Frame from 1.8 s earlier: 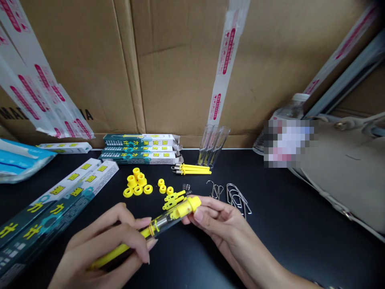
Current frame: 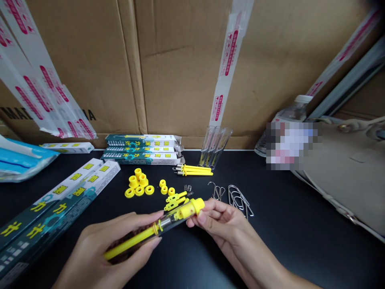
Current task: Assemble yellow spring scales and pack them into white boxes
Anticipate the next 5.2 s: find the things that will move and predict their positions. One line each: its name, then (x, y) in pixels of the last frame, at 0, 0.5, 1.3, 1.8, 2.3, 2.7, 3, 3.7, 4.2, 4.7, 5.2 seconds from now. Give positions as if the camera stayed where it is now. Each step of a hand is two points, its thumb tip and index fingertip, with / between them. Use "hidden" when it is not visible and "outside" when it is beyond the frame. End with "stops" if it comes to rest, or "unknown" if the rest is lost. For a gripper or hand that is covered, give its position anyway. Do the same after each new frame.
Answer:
yellow spring scale with clear tube: (153, 230) (154, 230) (155, 229) (154, 226) (154, 228) (156, 229) (156, 228) (156, 221) (158, 220) (159, 225) (156, 232)
left hand: (157, 238)/(162, 218) (159, 239)/(163, 218) (158, 237)/(164, 216) (159, 235)/(163, 215) (159, 236)/(162, 216) (158, 238)/(164, 215) (156, 236)/(162, 215) (158, 231)/(163, 212) (155, 226)/(163, 209) (198, 220)/(197, 205) (194, 230)/(191, 232)
right hand: (195, 212)/(195, 214) (196, 214)/(193, 210) (198, 213)/(191, 198) (201, 213)/(190, 193) (199, 212)/(191, 194) (199, 217)/(201, 214) (198, 216)/(199, 215) (196, 206)/(196, 202) (198, 211)/(199, 207) (203, 213)/(200, 210) (204, 220)/(204, 231)

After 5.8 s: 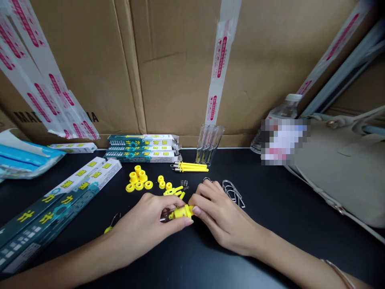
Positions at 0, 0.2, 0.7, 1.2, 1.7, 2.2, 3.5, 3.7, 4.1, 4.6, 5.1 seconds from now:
U-shaped metal wire handle: hidden hidden (230, 197) (229, 202) (228, 194) (204, 212) (200, 221) (199, 219) (200, 220) (206, 217) hidden
left hand: (190, 217)/(184, 224) (191, 218)/(186, 220) (193, 218)/(189, 217) (192, 218)/(186, 213) (194, 216)/(185, 213) (193, 218)/(183, 215) (187, 225)/(186, 222) (185, 224)/(186, 220) (193, 236)/(192, 214) (192, 229)/(189, 226) (193, 231)/(188, 221)
right hand: (192, 208)/(194, 218) (199, 199)/(197, 201) (236, 191)/(226, 186) (221, 197)/(223, 198) (224, 186)/(221, 185) (195, 201)/(186, 206) (196, 210)/(189, 216) (196, 211)/(189, 215) (198, 211)/(189, 214) (203, 205)/(198, 213) (193, 206)/(219, 223)

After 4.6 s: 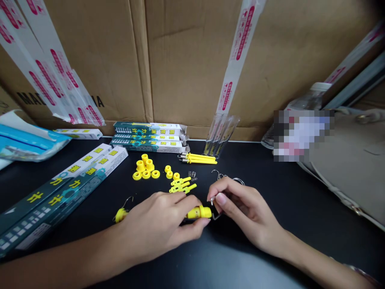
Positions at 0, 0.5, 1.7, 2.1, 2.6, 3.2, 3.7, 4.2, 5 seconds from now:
yellow spring scale with clear tube: (164, 214) (164, 214) (162, 211) (163, 210) (166, 204) (161, 210) (162, 213) (159, 213) (156, 214)
U-shaped metal wire handle: (218, 209) hidden (223, 223) (221, 221) (218, 204) (207, 207) (209, 210) (209, 207) (206, 211)
left hand: (201, 219)/(197, 216) (202, 221)/(197, 211) (203, 225)/(197, 205) (195, 215)/(195, 202) (196, 201)/(192, 205) (185, 195)/(178, 224) (202, 216)/(190, 209) (209, 222)/(189, 208) (198, 213)/(189, 207)
right hand: (215, 197)/(209, 205) (204, 196)/(230, 216) (204, 208)/(208, 219) (205, 201)/(208, 215) (216, 193)/(206, 199) (209, 204)/(195, 201) (210, 203)/(197, 200) (211, 202)/(206, 204) (214, 209)/(203, 203)

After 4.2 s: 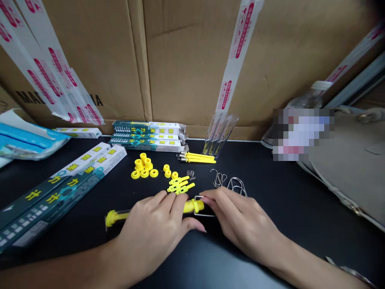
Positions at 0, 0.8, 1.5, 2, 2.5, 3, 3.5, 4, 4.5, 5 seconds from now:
yellow spring scale with clear tube: (155, 212) (153, 213) (156, 218) (152, 212) (151, 214) (155, 219) (156, 220) stops
U-shaped metal wire handle: (206, 206) (202, 210) (209, 212) (204, 209) (202, 211) (203, 212) (204, 214) (205, 210) stops
left hand: (205, 221)/(186, 207) (195, 212)/(186, 206) (193, 214)/(190, 214) (188, 208)/(186, 204) (189, 208)/(184, 204) (202, 222)/(190, 207) (199, 220)/(198, 217) (201, 216)/(194, 220) (201, 215)/(194, 217) (200, 213)/(193, 216)
right hand: (208, 201)/(203, 203) (209, 208)/(200, 202) (216, 204)/(206, 210) (207, 205)/(206, 217) (205, 210)/(203, 227) (201, 208)/(215, 231) (200, 213)/(217, 235) (201, 207)/(223, 227) (202, 203)/(222, 224) (201, 201)/(222, 221)

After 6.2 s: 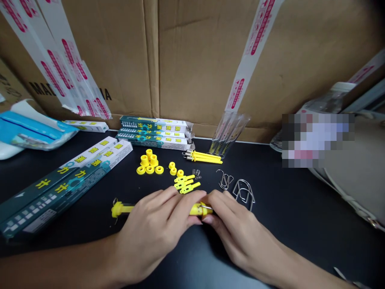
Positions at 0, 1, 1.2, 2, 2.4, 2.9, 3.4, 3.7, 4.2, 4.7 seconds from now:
yellow spring scale with clear tube: (161, 210) (162, 210) (160, 207) (159, 211) (161, 211) (162, 215) (162, 213) (175, 203) (190, 200) (194, 182)
U-shaped metal wire handle: (211, 209) (213, 207) (211, 203) (210, 208) (215, 206) (218, 211) (217, 210) (224, 203) (239, 172) (247, 170)
left hand: (200, 212)/(203, 194) (201, 212)/(198, 196) (200, 211)/(192, 203) (199, 211)/(193, 204) (201, 213)/(206, 191) (206, 220)/(203, 202) (191, 207)/(196, 206) (190, 203)/(194, 195) (192, 204)/(195, 194) (194, 173)/(184, 155)
right hand: (207, 213)/(205, 224) (200, 212)/(194, 210) (202, 209)/(192, 203) (200, 211)/(197, 219) (204, 206)/(198, 193) (212, 202)/(199, 193) (200, 219)/(197, 207) (205, 205)/(210, 205) (235, 178)/(225, 180) (237, 166)/(222, 169)

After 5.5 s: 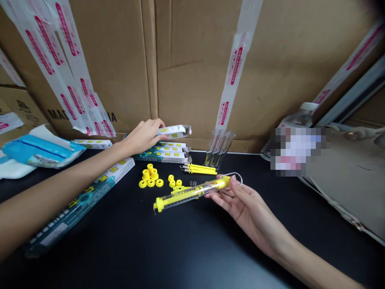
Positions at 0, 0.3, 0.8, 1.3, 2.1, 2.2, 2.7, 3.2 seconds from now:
yellow spring scale with clear tube: (192, 193) (205, 197) (223, 181) (218, 176) (216, 176) (214, 177) (210, 180) (213, 184)
U-shaped metal wire handle: (233, 179) (235, 174) (246, 165) (245, 164) (240, 165) (238, 167) (235, 168) (232, 170)
long white and teal box: (158, 133) (157, 125) (139, 249) (163, 262) (140, 249) (141, 249) (143, 243) (137, 246)
left hand: (168, 137)/(165, 130) (169, 117)/(159, 102) (180, 229)/(191, 190) (171, 258)/(185, 210) (186, 226)/(179, 188) (190, 235)/(179, 192) (183, 236)/(177, 200) (176, 241)/(179, 202)
right hand: (229, 177)/(217, 180) (238, 174)/(223, 174) (253, 166)/(239, 163) (248, 163)/(242, 163) (243, 164)/(238, 165) (241, 164)/(233, 165) (237, 165)/(229, 167) (235, 167)/(227, 170)

